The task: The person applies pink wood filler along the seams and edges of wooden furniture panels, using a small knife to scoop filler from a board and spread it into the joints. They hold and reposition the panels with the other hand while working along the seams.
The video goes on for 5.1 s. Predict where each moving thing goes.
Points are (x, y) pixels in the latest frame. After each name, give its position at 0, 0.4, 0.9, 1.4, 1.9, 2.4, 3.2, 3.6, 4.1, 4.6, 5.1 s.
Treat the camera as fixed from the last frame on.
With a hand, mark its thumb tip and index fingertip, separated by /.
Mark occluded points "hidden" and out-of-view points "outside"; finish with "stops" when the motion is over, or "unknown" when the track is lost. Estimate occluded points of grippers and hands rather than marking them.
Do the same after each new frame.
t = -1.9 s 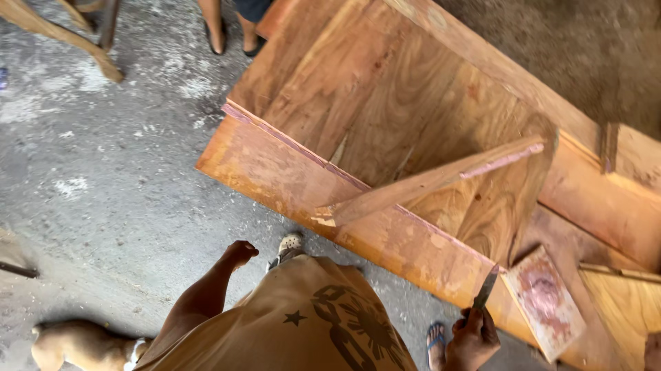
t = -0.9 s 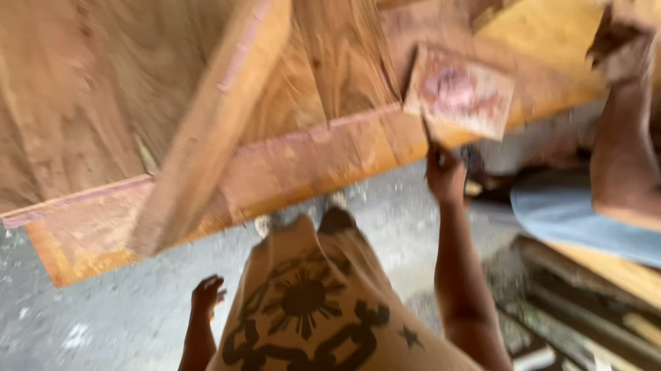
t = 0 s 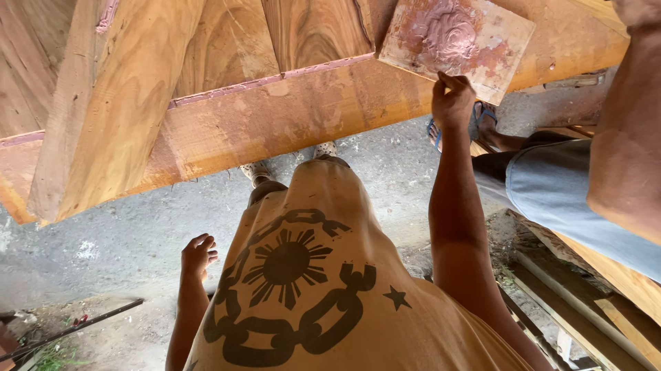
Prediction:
small knife with black handle: (440, 70) (454, 68) (431, 66) (246, 57) (223, 23) (175, 43) (218, 40) (216, 85) (223, 60) (416, 58) (486, 58)
left hand: (216, 229)/(212, 226) (237, 231)/(232, 228) (239, 219)/(235, 215) (201, 219)/(196, 212) (187, 224)/(189, 221) (167, 220)/(170, 216) (190, 214)/(191, 210) (205, 221)/(205, 217) (209, 211)/(207, 207) (243, 193)/(239, 188) (273, 188)/(266, 184)
right hand: (441, 65)/(440, 54) (454, 61)/(453, 49) (433, 60)/(425, 54) (261, 73)/(252, 55) (246, 41)/(235, 28) (199, 61)/(175, 40) (249, 57)/(227, 44) (248, 96)/(225, 88) (259, 80)/(235, 67) (425, 68)/(418, 65) (491, 59)/(487, 59)

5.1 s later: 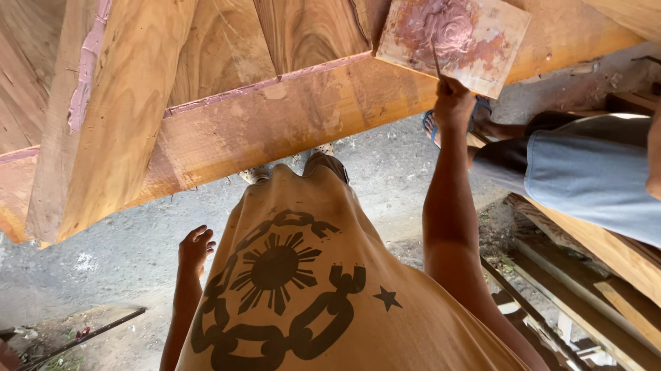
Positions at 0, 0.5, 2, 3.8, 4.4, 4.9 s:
small knife with black handle: (437, 64) (455, 65) (200, 126) (188, 131) (199, 143) (209, 154)
left hand: (215, 222)/(210, 216) (236, 217)/(229, 213) (209, 244)/(208, 241) unknown
right hand: (443, 65)/(438, 65) (460, 66)/(461, 55) (230, 143)/(211, 132) (213, 138)/(184, 131) (234, 159)/(208, 156) (230, 164)/(209, 162)

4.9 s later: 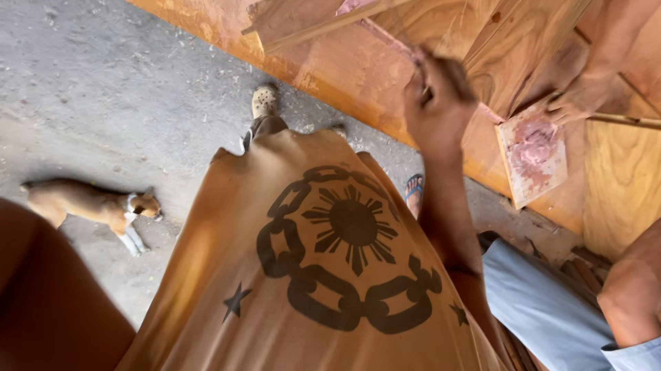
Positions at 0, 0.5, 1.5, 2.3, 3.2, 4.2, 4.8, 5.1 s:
small knife with black handle: (410, 43) (352, 49) (402, 70) (366, 83) (354, 126) (555, 194) (569, 125) (614, 42)
left hand: outside/(10, 38) (149, 38)/(161, 50) (243, 128)/(238, 129) (254, 137)/(249, 138) (269, 147)/(265, 147) (338, 162)/(328, 160) (367, 158)/(357, 157) (350, 177)/(340, 175)
right hand: (409, 73)/(405, 51) (377, 88)/(376, 66) (414, 104)/(409, 81) (385, 119)/(380, 102) (378, 160)/(378, 140) (559, 195)/(561, 190) (570, 141)/(566, 132) (603, 60)/(619, 46)

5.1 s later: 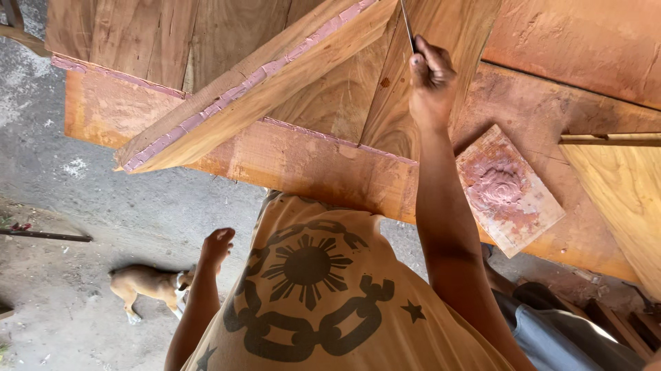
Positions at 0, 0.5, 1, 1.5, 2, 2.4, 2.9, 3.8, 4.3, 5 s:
small knife with black handle: (408, 27) (416, 14) (388, 37) (365, 52) (344, 68) (321, 157) (289, 223) (346, 193) (425, 47) (414, 19)
wooden panel with filler on its edge: (263, 88) (263, 88) (263, 88) (263, 88) (263, 88) (263, 88) (240, 96) (235, 102) (258, 85) (289, 77)
left hand: (239, 223)/(238, 222) (237, 223)/(237, 222) (240, 219)/(240, 219) (241, 218)/(242, 217) (194, 206)/(194, 203) (73, 158)/(66, 144) (134, 174)/(83, 120) (144, 158)/(107, 127) (147, 157)/(122, 134) (122, 121)/(97, 94)
right hand: (412, 49)/(415, 29) (429, 35)/(425, 16) (403, 57)/(400, 42) (403, 57)/(395, 49) (373, 88)/(364, 75) (330, 172)/(327, 157) (291, 244)/(297, 228) (336, 216)/(339, 205) (414, 50)/(410, 39) (408, 5)/outside

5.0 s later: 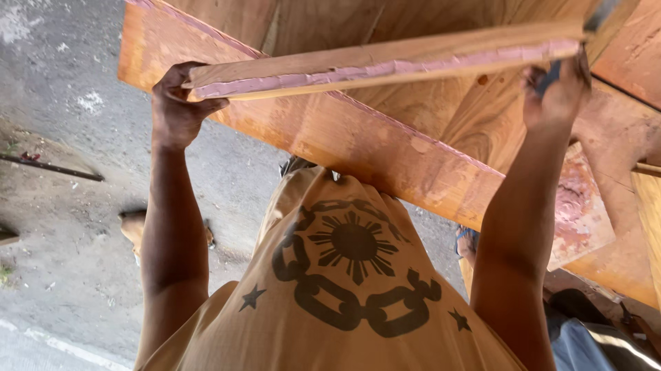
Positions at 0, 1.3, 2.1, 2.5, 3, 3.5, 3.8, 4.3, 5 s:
small knife with black handle: (578, 41) (525, 158) (410, 169) (375, 173) (531, 235) (543, 229) (547, 227) (494, 65) (496, 30)
wooden panel with filler on its edge: (384, 64) (457, 120) (373, 121) (347, 132) (309, 116) (301, 106) (309, 108) (314, 103) (320, 100)
right hand: (581, 26)/(579, 17) (500, 167)/(506, 153) (405, 177)/(391, 188) (368, 187)/(354, 188) (523, 244)/(526, 236) (544, 235)/(552, 223) (539, 225)/(543, 217) (490, 85)/(498, 63) (503, 47)/(512, 20)

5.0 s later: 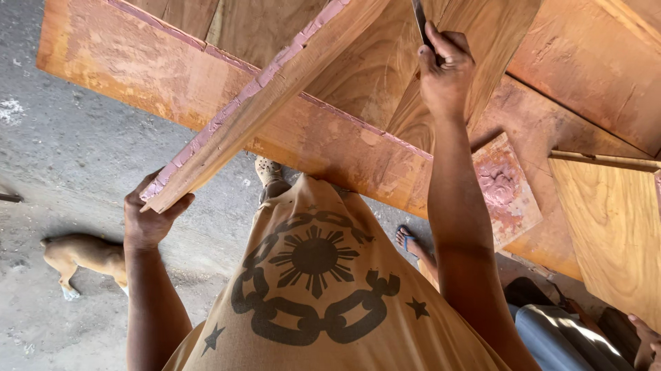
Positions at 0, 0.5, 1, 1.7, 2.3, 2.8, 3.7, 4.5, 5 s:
small knife with black handle: (421, 23) outside (428, 9) (399, 29) (405, 23) (351, 53) (396, 45) (364, 66) (337, 93)
left hand: (191, 196)/(173, 171) (193, 195)/(174, 168) (193, 195)/(175, 167) (193, 193)/(173, 163) (192, 192)/(172, 163) (193, 193)/(173, 163) (199, 192)/(178, 162) (201, 194)/(181, 164) (205, 196)/(185, 165)
right hand: (429, 39)/(433, 13) (456, 17)/outside (431, 26)/(426, 12) (433, 36)/(421, 30) (418, 48)/(407, 32) (358, 87)/(356, 64) (406, 71)/(399, 50) (378, 98)/(370, 84) (365, 109)/(358, 98)

